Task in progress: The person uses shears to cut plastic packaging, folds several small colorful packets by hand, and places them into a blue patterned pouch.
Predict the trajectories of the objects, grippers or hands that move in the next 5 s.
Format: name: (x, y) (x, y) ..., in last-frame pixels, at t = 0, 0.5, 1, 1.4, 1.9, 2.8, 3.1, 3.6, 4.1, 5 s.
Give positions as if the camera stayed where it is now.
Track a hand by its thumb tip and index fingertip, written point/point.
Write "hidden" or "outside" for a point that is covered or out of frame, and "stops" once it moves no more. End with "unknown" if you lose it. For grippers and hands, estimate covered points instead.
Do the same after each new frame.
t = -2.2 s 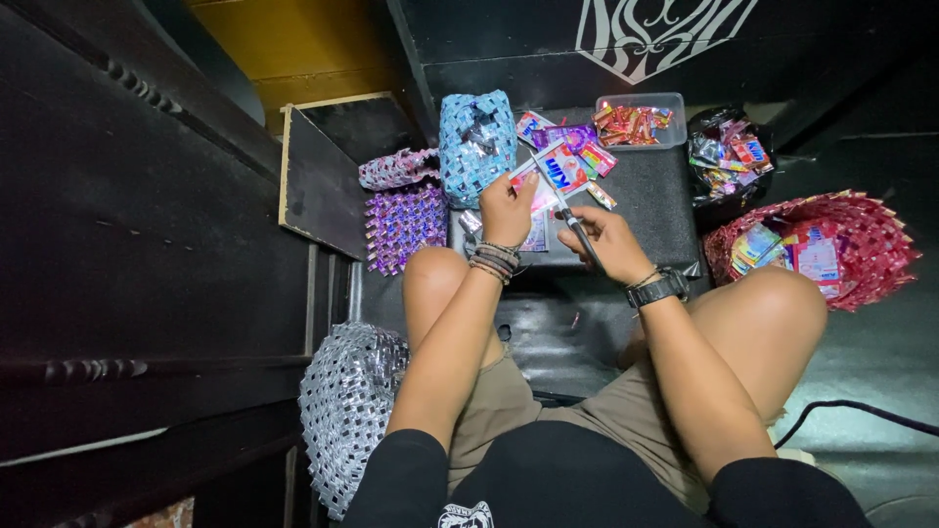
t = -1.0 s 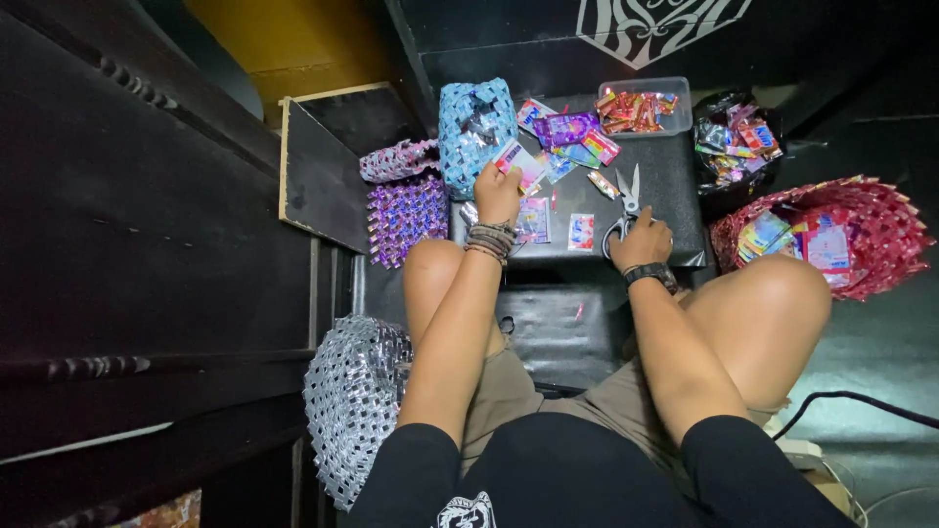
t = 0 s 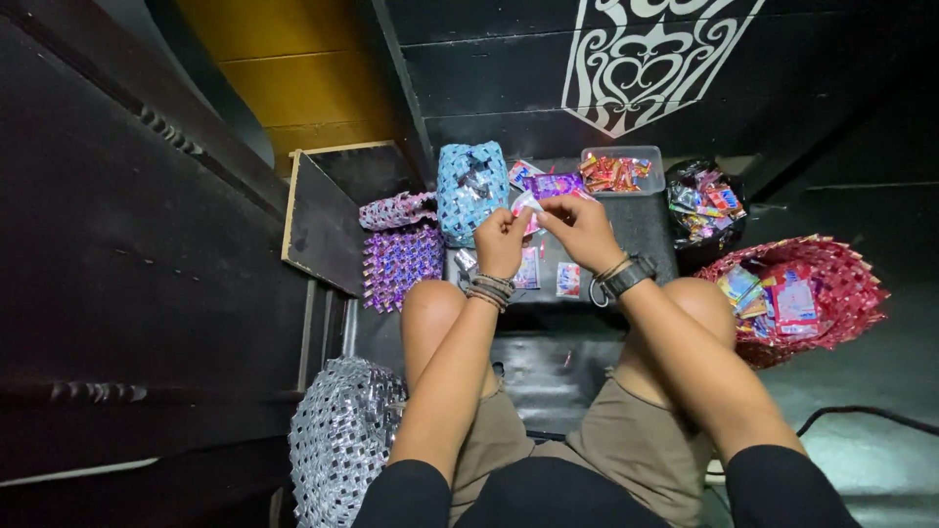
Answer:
black-handled shears: (600, 287) (600, 287) (600, 287) (600, 287) (600, 287) (600, 287) (600, 287) (600, 287) (615, 245) (639, 247)
pink, white and green plastic packet: (527, 210) (545, 206) (550, 208) (553, 204) (549, 205) (535, 213) (524, 208) (524, 214) (517, 199) (520, 205)
left hand: (528, 211)/(521, 227) (513, 207)/(514, 224) (533, 214)/(536, 215) (538, 218)/(535, 212) (540, 221)/(536, 215) (548, 224)/(549, 225) (537, 211)/(537, 218) (536, 207)/(541, 229) (521, 202)/(530, 223) (526, 210)/(529, 232)
right hand: (542, 219)/(541, 207) (558, 208)/(555, 216) (561, 210)/(557, 222) (565, 206)/(561, 221) (559, 211)/(554, 226) (544, 224)/(542, 236) (533, 242)/(529, 227) (554, 245)/(538, 228) (610, 275)/(631, 255) (609, 244)/(595, 210)

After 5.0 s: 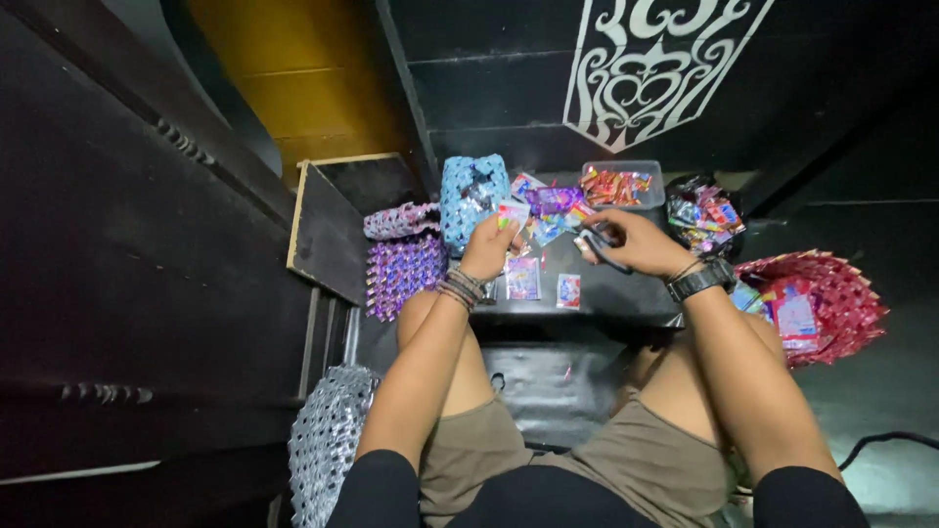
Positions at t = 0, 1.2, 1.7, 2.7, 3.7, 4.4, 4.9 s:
black-handled shears: (594, 239) (573, 252) (571, 251) (573, 242) (569, 256) (562, 238) (586, 229)
pink, white and green plastic packet: (512, 217) (530, 235) (529, 233) (535, 231) (504, 210) (506, 203) (529, 215)
left hand: (519, 222)/(521, 244) (532, 241)/(530, 258) (531, 239)/(529, 257) (535, 238)/(533, 259) (529, 216)/(518, 206) (525, 216)/(518, 205) (554, 251)/(541, 216)
right hand: (600, 256)/(586, 223) (588, 276)/(579, 244) (589, 274)/(580, 247) (590, 266)/(585, 235) (589, 282)/(589, 254) (577, 244)/(591, 248) (550, 216)/(541, 219)

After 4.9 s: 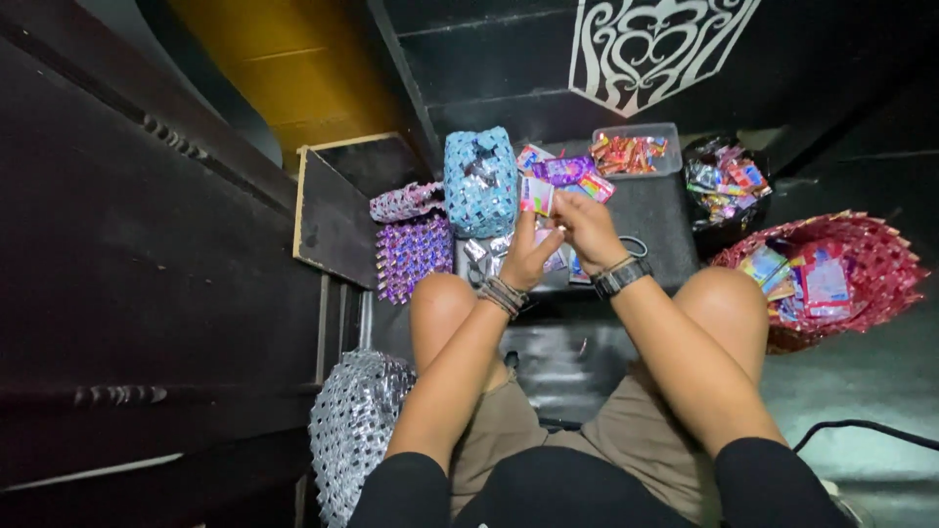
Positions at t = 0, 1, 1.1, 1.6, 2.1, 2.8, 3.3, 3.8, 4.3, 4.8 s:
black-handled shears: (622, 245) (622, 245) (622, 245) (622, 245) (622, 245) (622, 245) (622, 245) (583, 246) (577, 246) (580, 237)
pink, white and green plastic packet: (537, 197) (562, 213) (560, 212) (553, 206) (532, 194) (550, 209) (539, 218) (504, 204) (510, 208) (511, 210)
left hand: (564, 235)/(549, 197) (556, 225)/(554, 201) (561, 228)/(557, 201) (548, 225)/(548, 224) (529, 211)/(532, 218) (536, 221)/(546, 208) (537, 214)/(546, 215) (509, 202)/(515, 208) (519, 210)/(519, 210) (519, 214)/(521, 213)
right hand: (559, 197)/(550, 199) (573, 198)/(573, 199) (574, 195)/(574, 197) (565, 195)/(564, 184) (547, 205)/(554, 196) (560, 226)/(561, 230) (556, 239)/(547, 238) (597, 275)/(606, 254) (613, 268)/(613, 245) (605, 258)/(604, 230)

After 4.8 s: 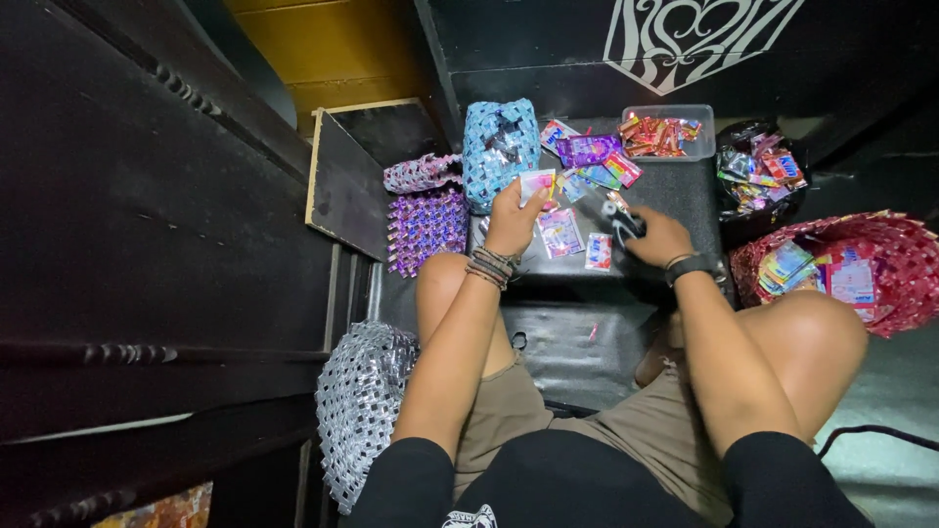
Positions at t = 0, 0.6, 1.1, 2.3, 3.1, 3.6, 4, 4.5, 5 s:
pink, white and green plastic packet: (537, 186) (558, 197) (560, 203) (560, 202) (560, 203) (562, 202) (566, 205) (572, 205) (561, 199)
left hand: (545, 190)/(547, 190) (562, 209)/(564, 205) (562, 213)/(563, 212) (563, 210)/(565, 210) (564, 211)/(566, 209) (563, 212)/(566, 212) (564, 214)/(565, 215) (570, 216)/(573, 214) (564, 210)/(566, 211)

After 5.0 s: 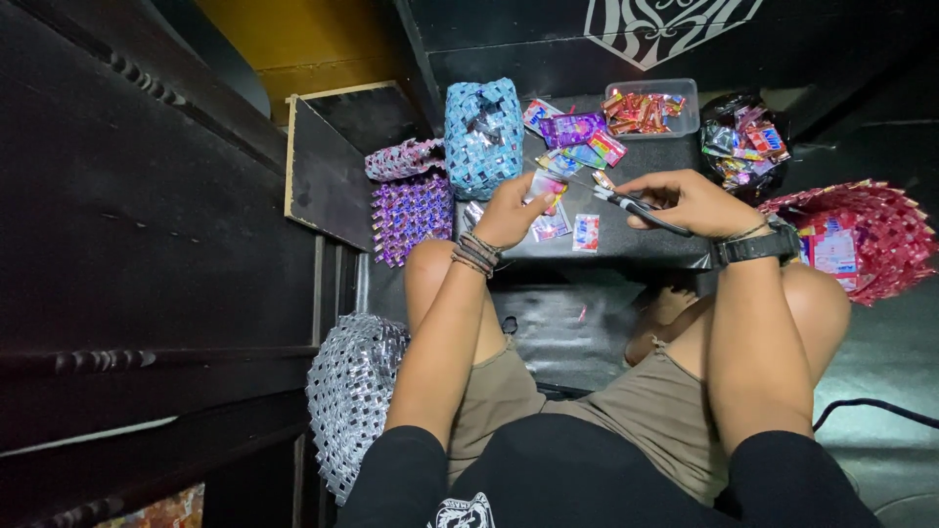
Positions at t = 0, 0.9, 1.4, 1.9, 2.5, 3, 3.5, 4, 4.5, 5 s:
black-handled shears: (615, 198) (608, 203) (610, 197) (616, 207) (604, 183) (642, 209) stops
pink, white and green plastic packet: (547, 185) (553, 195) (553, 191) (534, 170) (552, 158) (556, 150) (558, 173) (559, 188) (556, 184) (544, 180)
left hand: (550, 197)/(553, 198) (549, 203)/(551, 207) (552, 200)/(557, 199) (539, 178)/(539, 169) (566, 173)/(562, 164) (564, 176)/(567, 148) (558, 178)/(550, 160) (549, 196)/(552, 185) (558, 199)/(550, 196) (532, 191)/(527, 194)
right hand: (630, 225)/(621, 196) (622, 231)/(614, 201) (625, 224)/(616, 195) (620, 234)/(637, 214) (598, 196)/(608, 184) (570, 149)/(567, 145) (567, 175)/(567, 180) (568, 164)/(565, 182) (552, 196)/(564, 198) (555, 198)/(551, 168)

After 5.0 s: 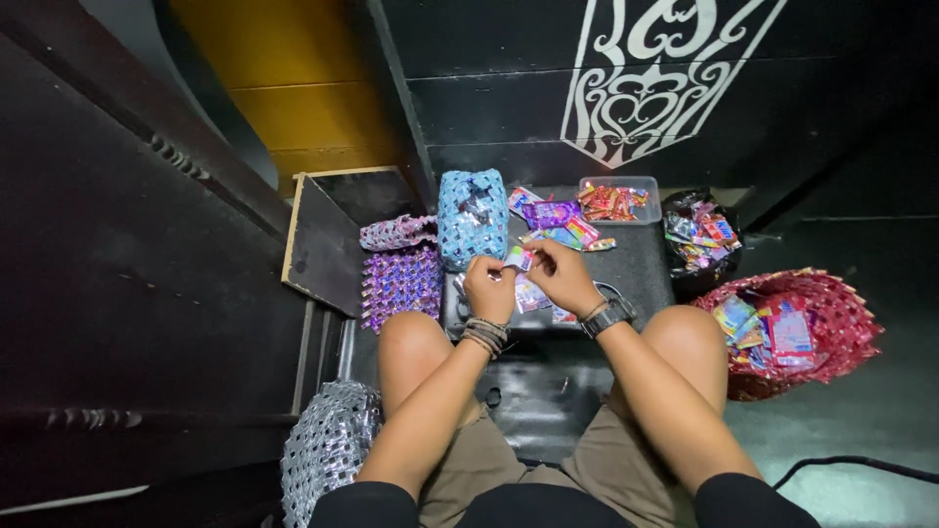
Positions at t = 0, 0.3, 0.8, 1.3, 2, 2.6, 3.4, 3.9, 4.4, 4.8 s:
pink, white and green plastic packet: (518, 260) (519, 256) (526, 257) (517, 253) (524, 249) (526, 258) (526, 257) (531, 264) (529, 274) (530, 278)
left hand: (507, 269)/(503, 272) (512, 269)/(503, 271) (522, 269)/(520, 262) (507, 257)/(511, 253) (514, 252)/(513, 245) (515, 261)/(522, 257) (516, 259)/(519, 261) (526, 263)/(528, 261) (519, 266)/(530, 272) (519, 264)/(529, 272)
right hand: (528, 275)/(524, 249) (525, 268)/(533, 238) (537, 259)/(527, 245) (526, 261)/(522, 259) (532, 257)/(528, 254) (539, 257)/(534, 262) (535, 254)/(526, 247) (539, 261)/(537, 275) (538, 260)/(548, 278) (544, 264)/(546, 277)

